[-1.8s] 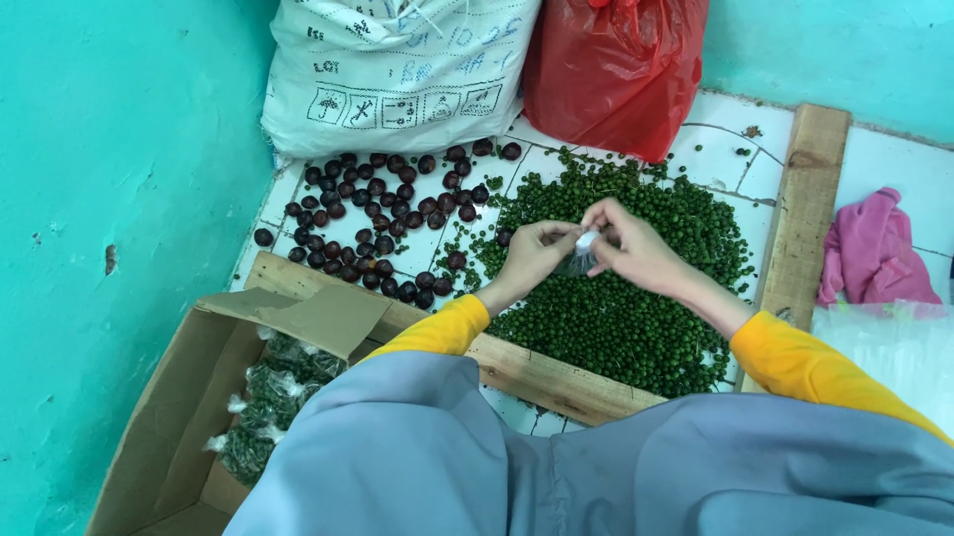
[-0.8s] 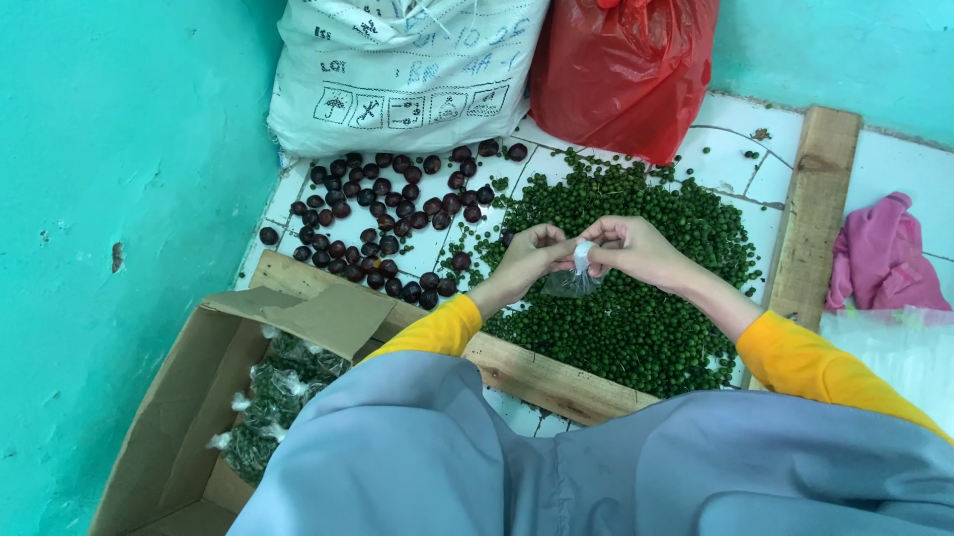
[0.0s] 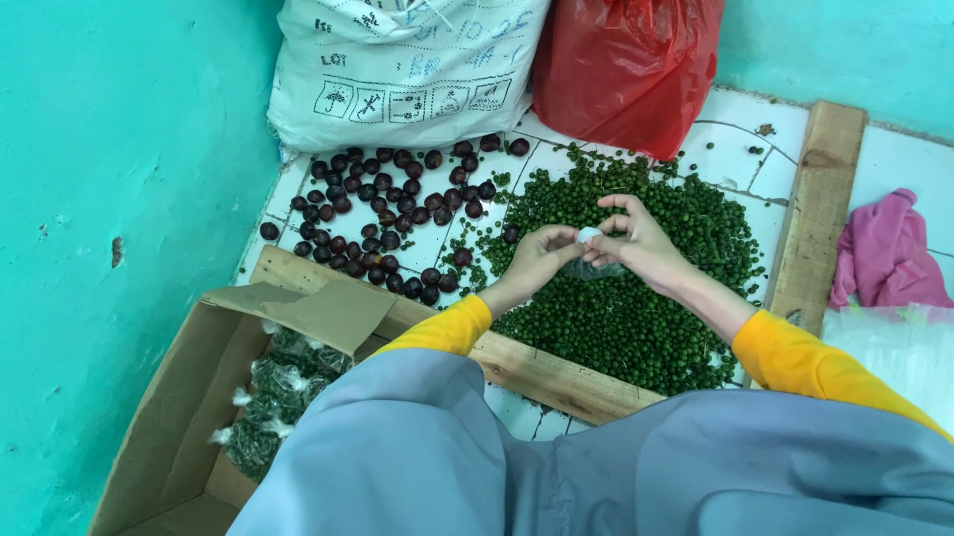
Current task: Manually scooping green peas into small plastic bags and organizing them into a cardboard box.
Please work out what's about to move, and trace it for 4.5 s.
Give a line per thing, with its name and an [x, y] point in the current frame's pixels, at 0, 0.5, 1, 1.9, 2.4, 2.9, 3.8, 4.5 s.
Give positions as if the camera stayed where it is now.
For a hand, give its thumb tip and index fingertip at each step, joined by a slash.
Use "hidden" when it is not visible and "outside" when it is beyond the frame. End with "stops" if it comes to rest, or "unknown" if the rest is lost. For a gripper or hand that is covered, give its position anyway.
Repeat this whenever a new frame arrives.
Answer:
small plastic bag of green peas: [595, 261] [591, 261] [577, 264] [566, 260] [582, 281] stops
left hand: [593, 243]/[591, 238] [578, 233]/[585, 231] [572, 228]/[581, 230] [569, 234]/[582, 242] [584, 248]/[578, 258] [600, 262]/[590, 239] [605, 244]/[583, 205] [594, 251]/[575, 279]
right hand: [593, 240]/[600, 207] [585, 229]/[594, 217] [580, 227]/[577, 230] [582, 247]/[583, 238] [592, 257]/[591, 254] [595, 237]/[590, 230] [584, 279]/[590, 251] [589, 273]/[590, 289]

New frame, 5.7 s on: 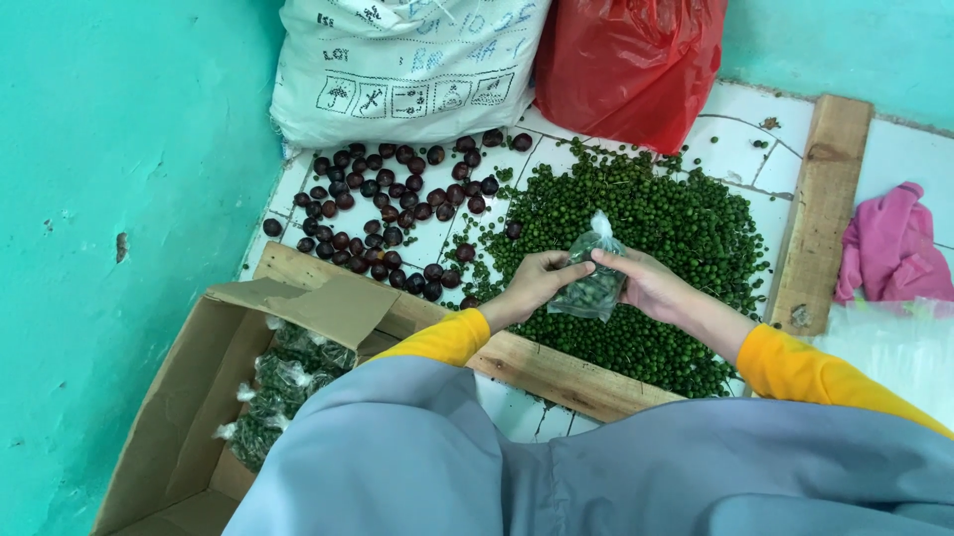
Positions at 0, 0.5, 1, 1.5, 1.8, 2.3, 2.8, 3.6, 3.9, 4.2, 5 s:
small plastic bag of green peas: [590, 275] [593, 271] [588, 269] [579, 260] [585, 252] [580, 254] [578, 260] [575, 275] [572, 274] [546, 282] [293, 329]
left hand: [599, 263]/[572, 281] [592, 243]/[586, 240] [592, 238]/[587, 240] [577, 232]/[572, 234] [590, 254]/[583, 258] [583, 262]/[582, 268] [582, 263]/[576, 267] [582, 252]/[576, 252] [579, 245]/[572, 267] [541, 253]/[543, 272] [269, 323]/[291, 346]
right hand: [587, 249]/[586, 244] [586, 248]/[589, 231] [581, 236]/[579, 250] [579, 276]/[572, 272] [581, 280]/[574, 273] [587, 272]/[586, 287] [591, 252]/[592, 263] [579, 261]/[575, 246] [572, 253]/[572, 242] [551, 259]/[543, 257] [305, 322]/[292, 289]

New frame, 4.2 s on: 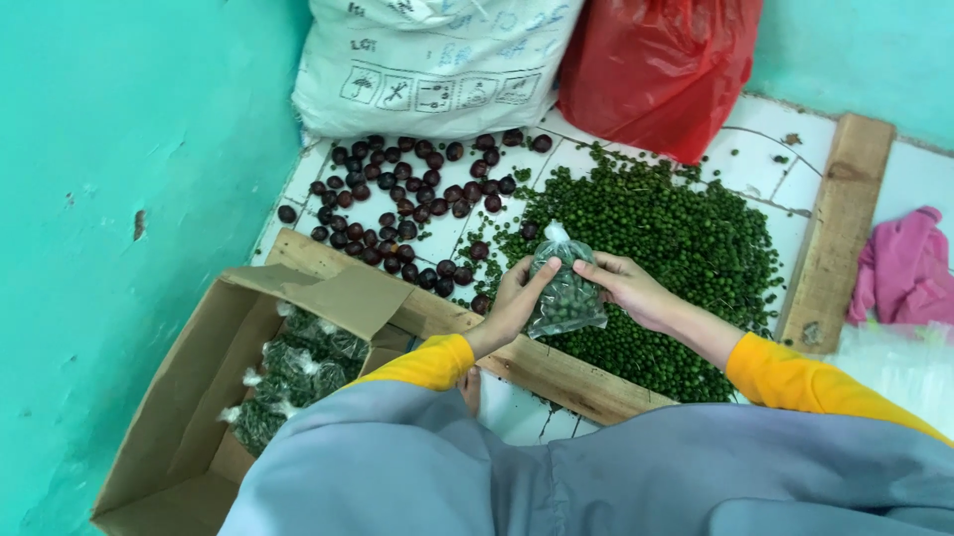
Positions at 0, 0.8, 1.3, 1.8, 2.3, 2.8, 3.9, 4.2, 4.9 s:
small plastic bag of green peas: [565, 286] [306, 320] [267, 343] [303, 322] [283, 433] [326, 443] stops
left hand: [564, 257]/[563, 276] [288, 310]/[307, 335] [270, 359]/[245, 355] [316, 330]/[290, 329] [259, 430]/[260, 436] [329, 439]/[312, 442] [311, 424]/[310, 438] [334, 436]/[324, 445] [260, 419]/[239, 438]
right hand: [571, 263]/[561, 261] [324, 312]/[312, 279] [292, 337]/[294, 305] [329, 311]/[315, 297] [292, 423]/[302, 402] [326, 386]/[335, 368] [312, 406]/[325, 377] [344, 385]/[353, 375] [312, 362]/[304, 342]

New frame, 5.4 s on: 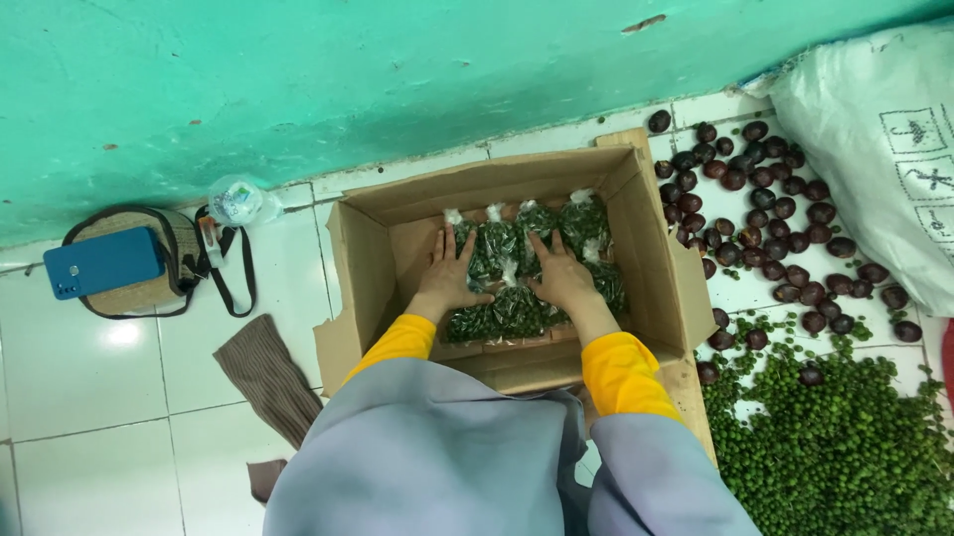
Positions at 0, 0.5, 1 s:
left hand: [495, 300]/[471, 233] [536, 251]/[528, 197] [756, 321]/[782, 251]
right hand: [531, 281]/[534, 234] [566, 274]/[569, 230] [763, 351]/[824, 285]

